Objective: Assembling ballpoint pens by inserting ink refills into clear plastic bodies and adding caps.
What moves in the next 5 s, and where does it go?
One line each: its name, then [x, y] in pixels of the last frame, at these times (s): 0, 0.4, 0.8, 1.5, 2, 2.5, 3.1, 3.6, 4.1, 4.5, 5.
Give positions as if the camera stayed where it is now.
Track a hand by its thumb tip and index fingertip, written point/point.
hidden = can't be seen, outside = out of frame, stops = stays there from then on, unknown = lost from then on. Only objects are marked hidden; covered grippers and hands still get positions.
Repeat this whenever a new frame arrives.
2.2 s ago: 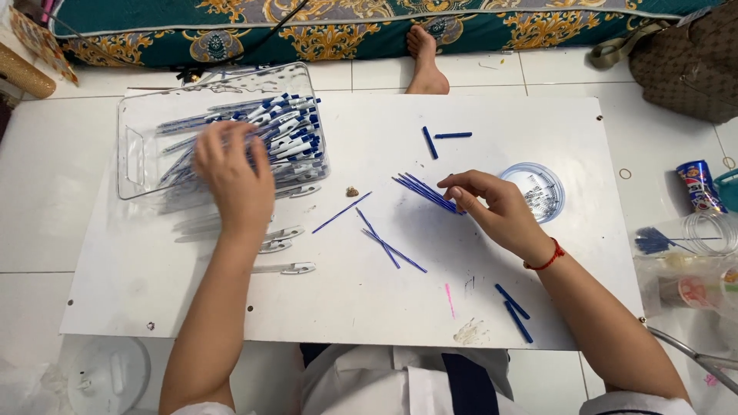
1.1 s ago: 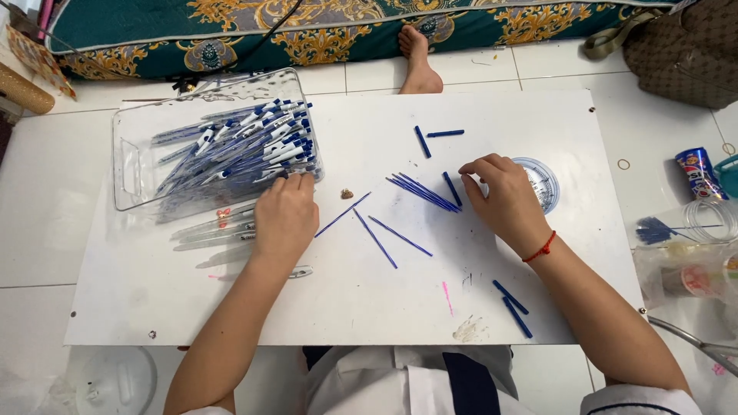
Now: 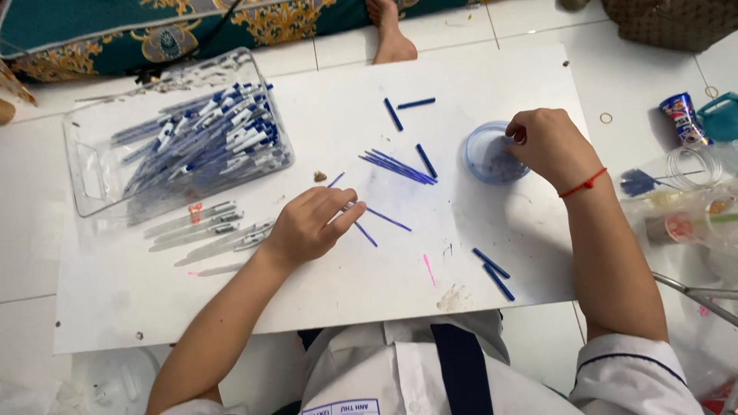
clear pen barrel with white clip: [323, 217] [361, 208] [355, 212] [345, 204] [352, 203] [344, 202] [329, 193] [327, 191] [325, 185] [343, 197] [333, 193]
thin blue ink refill: hidden hidden hidden hidden hidden hidden hidden [403, 162] [401, 172] [401, 199] [408, 171]
dark blue pen plunger cap: [427, 160] [427, 160] [427, 160] [427, 160] [427, 160] [427, 160] [427, 160] [427, 160] [433, 155] [438, 151] [442, 147]
left hand: [356, 209]/[363, 206] [388, 197]/[394, 179] [385, 203]/[396, 190] [379, 193]/[385, 182] [382, 196]/[393, 177] [382, 194]/[393, 177] [369, 178]/[374, 165] [365, 178]/[371, 165] [362, 173]/[369, 162] [381, 189]/[388, 180] [376, 175]/[383, 162]
right hand: [516, 145]/[510, 134] [517, 151]/[515, 145] [517, 155]/[511, 146] [475, 147]/[467, 137] [408, 194]/[397, 186] [401, 196]/[391, 186] [414, 173]/[414, 168] [420, 173]/[418, 166] [421, 169]/[416, 169] [398, 190]/[390, 169] [435, 142]/[439, 130]

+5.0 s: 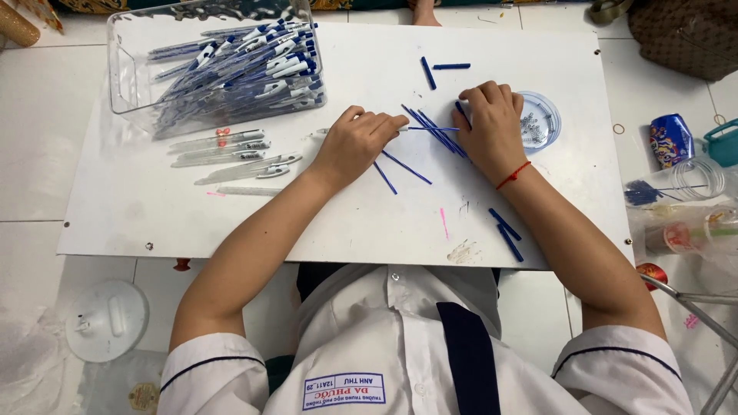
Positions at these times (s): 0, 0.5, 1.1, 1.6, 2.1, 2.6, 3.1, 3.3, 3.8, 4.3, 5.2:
clear pen barrel with white clip: [360, 131] [359, 132] [369, 134] [369, 130] [368, 133] [365, 124] [367, 128] [366, 129] [378, 132] [374, 123] [377, 123]
thin blue ink refill: [429, 128] [430, 128] [422, 135] [421, 134] [414, 133] hidden hidden hidden hidden hidden hidden
dark blue pen plunger cap: [462, 113] [459, 103] [429, 131] [426, 131] [429, 133] [421, 127] [430, 123] [428, 126] [438, 118] [428, 119] [431, 123]
left hand: [397, 129]/[408, 115] [397, 130]/[409, 115] [402, 136]/[411, 122] [401, 135]/[409, 120] [403, 129]/[407, 118] [398, 123]/[404, 108] [401, 126]/[403, 113] [402, 126]/[402, 116] [397, 133]/[414, 112] [394, 124]/[388, 112] [399, 125]/[392, 112]
right hand: [456, 109]/[461, 98] [460, 104]/[455, 101] [422, 136]/[418, 128] [426, 129]/[419, 122] [427, 134]/[424, 122] [431, 131]/[410, 114] [433, 123]/[432, 103] [432, 125]/[426, 108] [429, 121]/[441, 95] [440, 111]/[441, 102] [454, 99]/[440, 121]

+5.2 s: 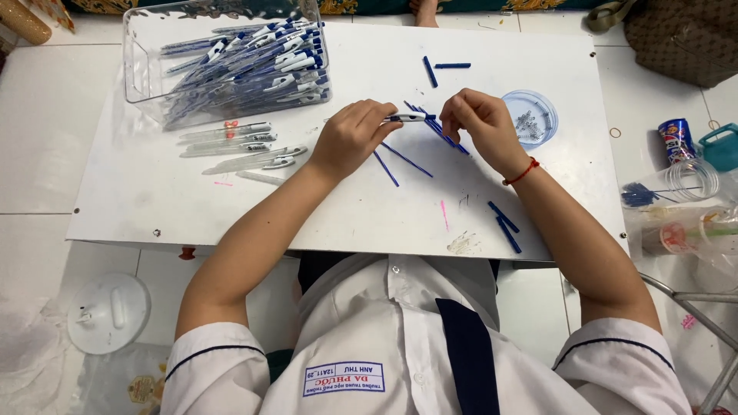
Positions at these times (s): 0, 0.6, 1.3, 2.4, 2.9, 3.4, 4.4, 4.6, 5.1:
clear pen barrel with white clip: [378, 119] [380, 125] [382, 123] [382, 129] [383, 130] [262, 50] hidden hidden hidden
dark blue pen plunger cap: [430, 118] [430, 126] [432, 123] [429, 132] [432, 133] hidden hidden hidden hidden
left hand: [399, 121]/[394, 108] [399, 127]/[396, 115] [400, 125]/[397, 114] [398, 132]/[397, 121] [400, 133]/[397, 123] [282, 42]/[276, 32] [323, 74]/[322, 68] [352, 112]/[348, 112] [285, 156]/[299, 148]
right hand: [453, 96]/[440, 117] [431, 128]/[431, 126] [433, 120]/[434, 125] [430, 132]/[432, 133] [429, 135]/[432, 131] [428, 126]/[423, 108] [423, 133]/[414, 118] [426, 132]/[418, 120] [422, 137]/[414, 131]

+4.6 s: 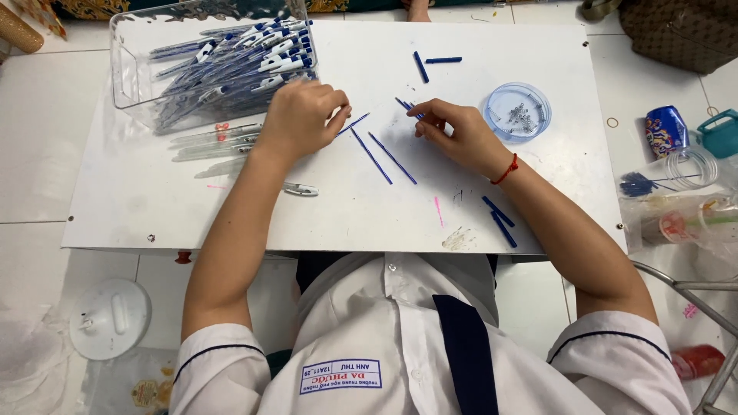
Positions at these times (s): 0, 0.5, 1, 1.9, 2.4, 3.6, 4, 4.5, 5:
clear pen barrel with white clip: hidden [250, 168] [316, 126] [351, 134] [351, 136] [361, 134] [362, 131] [357, 126] [358, 124]
left hand: [346, 108]/[342, 108] [280, 153]/[294, 145] [342, 109]/[352, 99] [382, 126]/[390, 117] [384, 130]/[388, 118] [393, 131]/[393, 120] [395, 128]/[395, 119] [389, 120]/[391, 110] [384, 116]/[386, 106]
right hand: [420, 126]/[411, 114] [417, 131]/[408, 125] [515, 104]/[513, 102] [491, 103]/[478, 91] [493, 92]/[493, 87] [416, 121]/[417, 113] [416, 122]/[416, 114] [409, 132]/[395, 110] [412, 133]/[395, 104]

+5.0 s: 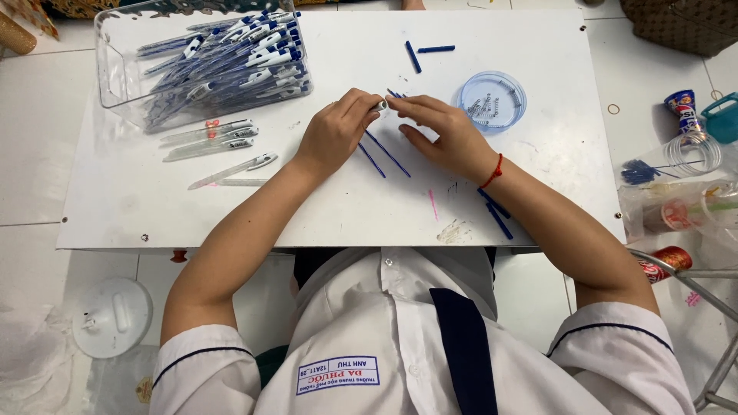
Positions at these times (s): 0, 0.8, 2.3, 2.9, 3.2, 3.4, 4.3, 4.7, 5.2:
right hand: [406, 127]/[387, 97] [429, 119]/[427, 113] [432, 107]/[422, 104] [434, 109]/[425, 106] [433, 109]/[423, 106] [437, 107]/[428, 105] [446, 91]/[436, 59] [413, 117]/[405, 84] [414, 98]/[413, 79]

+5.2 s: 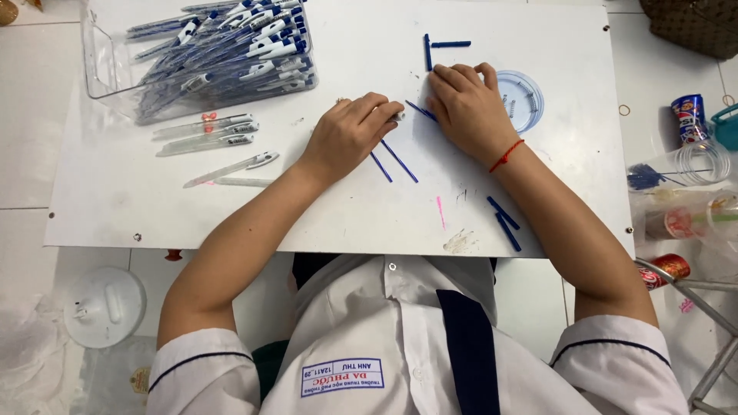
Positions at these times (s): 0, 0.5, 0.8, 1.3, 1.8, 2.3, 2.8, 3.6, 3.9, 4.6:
clear pen barrel with white clip: [360, 124] [356, 125] [351, 124] [346, 112] [348, 112] [351, 114] [347, 105] [358, 116] stops
dark blue pen plunger cap: [428, 53] [420, 42] [421, 47] [421, 51] [401, 65] [414, 62] [408, 78] [405, 76] [412, 84] [410, 69]
left hand: [393, 119]/[397, 106] [393, 125]/[397, 109] [389, 126]/[393, 113] [385, 111]/[389, 100] [388, 112]/[388, 98] [387, 124]/[388, 90] [389, 108]/[394, 82] [392, 107]/[400, 79] [391, 123]/[386, 93] [372, 112]/[367, 104]
right hand: [429, 96]/[429, 75] [435, 74]/[416, 59] [430, 76]/[426, 65] [437, 84]/[426, 71] [412, 103]/[401, 97] [418, 108]/[418, 90] [414, 120]/[415, 105] [410, 132]/[406, 121] [406, 131]/[404, 123] [417, 118]/[415, 114]

